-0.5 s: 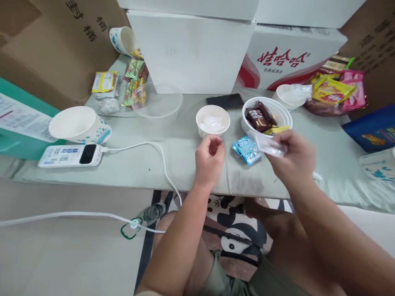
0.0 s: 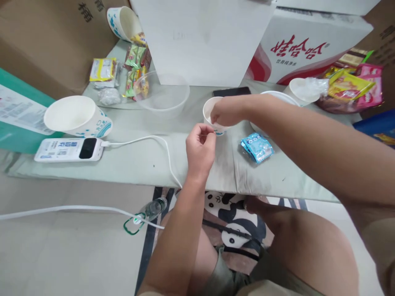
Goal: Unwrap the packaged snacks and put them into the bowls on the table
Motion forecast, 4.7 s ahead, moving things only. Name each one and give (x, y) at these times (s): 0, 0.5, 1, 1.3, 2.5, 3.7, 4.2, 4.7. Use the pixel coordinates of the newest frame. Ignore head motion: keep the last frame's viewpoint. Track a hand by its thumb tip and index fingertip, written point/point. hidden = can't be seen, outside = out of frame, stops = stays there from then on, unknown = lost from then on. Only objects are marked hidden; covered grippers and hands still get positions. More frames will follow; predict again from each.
clear plastic wrap: (253, 129) (224, 117) hidden hidden hidden hidden hidden hidden
blue snack packets: (257, 147) (257, 147) (259, 150) (268, 161) (257, 154) (273, 170) (270, 168) (261, 163)
clear plastic wrap: (257, 146) (257, 146) (259, 148) (267, 158) (258, 151) (283, 170) (270, 168) (250, 159)
white utility knife: (333, 169) (333, 169) (333, 169) (333, 169) (294, 173) (320, 162) stops
left hand: (213, 135)/(214, 134) (213, 135)/(214, 135) (260, 154)/(250, 140) (287, 163)/(266, 154) (265, 156)/(256, 152) (267, 163)/(266, 151) (264, 160)/(263, 164) (227, 153)/(228, 152)
right hand: (213, 123)/(214, 124) (277, 135)/(269, 131) (266, 160)/(269, 154) (298, 160)/(277, 164) (301, 176)/(292, 184) (310, 174)/(308, 155) (296, 172)/(283, 167) (289, 172)/(284, 172)

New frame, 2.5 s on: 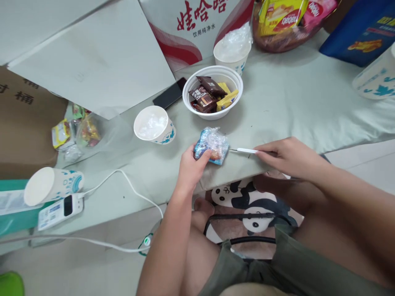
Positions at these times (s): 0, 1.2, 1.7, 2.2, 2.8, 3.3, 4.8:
blue snack packets: (212, 146) (231, 157) (229, 155) (218, 154) (214, 156) (211, 151) (211, 151)
clear plastic wrap: (214, 141) (246, 149) (233, 153) (209, 153) (226, 154) (213, 150) (218, 147)
white utility knife: (252, 151) (282, 125) stops
left hand: (211, 149)/(208, 146) (216, 155)/(210, 142) (208, 155)/(209, 159) (179, 160)/(180, 159) (196, 152)/(199, 155) (187, 140)/(188, 145) (193, 142)/(193, 149)
right hand: (258, 152)/(256, 163) (270, 145)/(262, 123) (257, 148)/(246, 146) (243, 154)/(241, 155) (249, 147)/(245, 150) (234, 136)/(229, 141) (230, 147)/(219, 149)

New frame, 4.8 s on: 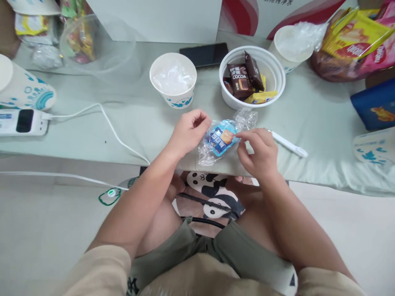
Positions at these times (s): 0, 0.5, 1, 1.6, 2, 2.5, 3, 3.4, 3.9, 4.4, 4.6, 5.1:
blue snack packets: (222, 137) (223, 142) (223, 142) (223, 142) (224, 148) (231, 148) (231, 148) (231, 148) (228, 150) (228, 150) (228, 148) (248, 141)
clear plastic wrap: (226, 136) (227, 136) (225, 134) (228, 141) (222, 144) (225, 140) (231, 137) (228, 134) (231, 139) stops
left hand: (210, 120)/(208, 127) (191, 115)/(189, 120) (207, 130)/(216, 116) (206, 122)/(209, 115) (222, 133)/(218, 123) (219, 99)/(210, 112) (214, 91)/(202, 107) (209, 89)/(198, 100) (221, 112)/(217, 112) (229, 154)/(231, 128) (227, 152)/(234, 128) (231, 147)/(227, 122)
right hand: (242, 143)/(231, 139) (260, 143)/(253, 151) (248, 141)/(235, 132) (261, 133)/(261, 135) (239, 145)/(234, 146) (259, 131)/(258, 131) (269, 129)/(265, 124) (264, 126)/(268, 120) (242, 153)/(233, 145) (230, 156)/(237, 132) (224, 155)/(233, 125) (242, 148)/(253, 135)

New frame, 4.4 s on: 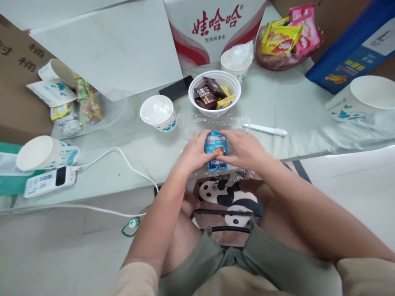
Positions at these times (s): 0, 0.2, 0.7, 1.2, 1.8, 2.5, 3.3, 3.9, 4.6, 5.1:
blue snack packets: (216, 150) (215, 148) (226, 137) (243, 63) (217, 77) (221, 78) stops
clear plastic wrap: (215, 141) (215, 141) (213, 141) (217, 143) (214, 145) (211, 148) (216, 150) (207, 159) (222, 155) (204, 150)
left hand: (218, 154)/(212, 132) (215, 152)/(214, 131) (214, 146)/(206, 129) (211, 153)/(211, 142) (211, 152)/(210, 143) (195, 142)/(197, 142) (191, 151)/(192, 160) (179, 166)/(178, 161) (214, 149)/(215, 141) (204, 143)/(197, 140)
right hand: (218, 155)/(218, 134) (214, 155)/(212, 129) (223, 145)/(229, 131) (234, 77)/(245, 50) (218, 95)/(218, 73) (226, 178)/(213, 174) (247, 138)/(251, 147) (217, 169)/(213, 158) (224, 137)/(224, 143) (206, 146)/(215, 149)

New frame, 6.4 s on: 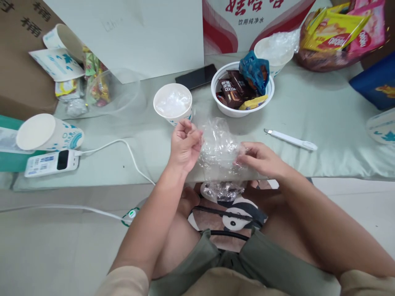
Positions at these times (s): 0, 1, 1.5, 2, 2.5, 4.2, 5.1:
clear plastic wrap: (220, 156) (243, 149) (246, 169) (235, 158) (225, 153) hidden hidden
left hand: (208, 126)/(190, 129) (237, 154)/(233, 149) (223, 150)/(222, 148) (213, 154)/(214, 145) (219, 148)/(218, 144) (148, 123)/(147, 125) (141, 123)/(140, 124)
right hand: (234, 158)/(242, 162) (243, 141)/(240, 136) (257, 152)/(255, 156) (253, 144)/(251, 124) (231, 156)/(233, 146) unknown

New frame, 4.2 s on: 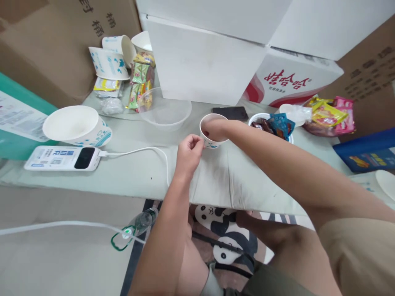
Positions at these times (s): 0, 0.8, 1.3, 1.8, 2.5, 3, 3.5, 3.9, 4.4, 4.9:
white utility knife: (303, 181) (303, 181) (303, 181) (303, 181) (303, 181) (303, 181) (303, 172) (301, 172) (282, 177) (305, 180)
wrapped yellow and red snack bundle: (139, 96) (139, 96) (139, 96) (138, 93) (152, 63) (245, 167) (257, 167) (258, 168) (254, 166) (243, 166)
left hand: (203, 142)/(202, 144) (196, 141)/(196, 142) (164, 140)/(164, 143) (153, 139)/(152, 139) (170, 135)/(168, 140) (249, 164)/(239, 148) (263, 162)/(257, 159) (263, 180)/(261, 160) (260, 177)/(254, 168) (252, 167)/(240, 151)

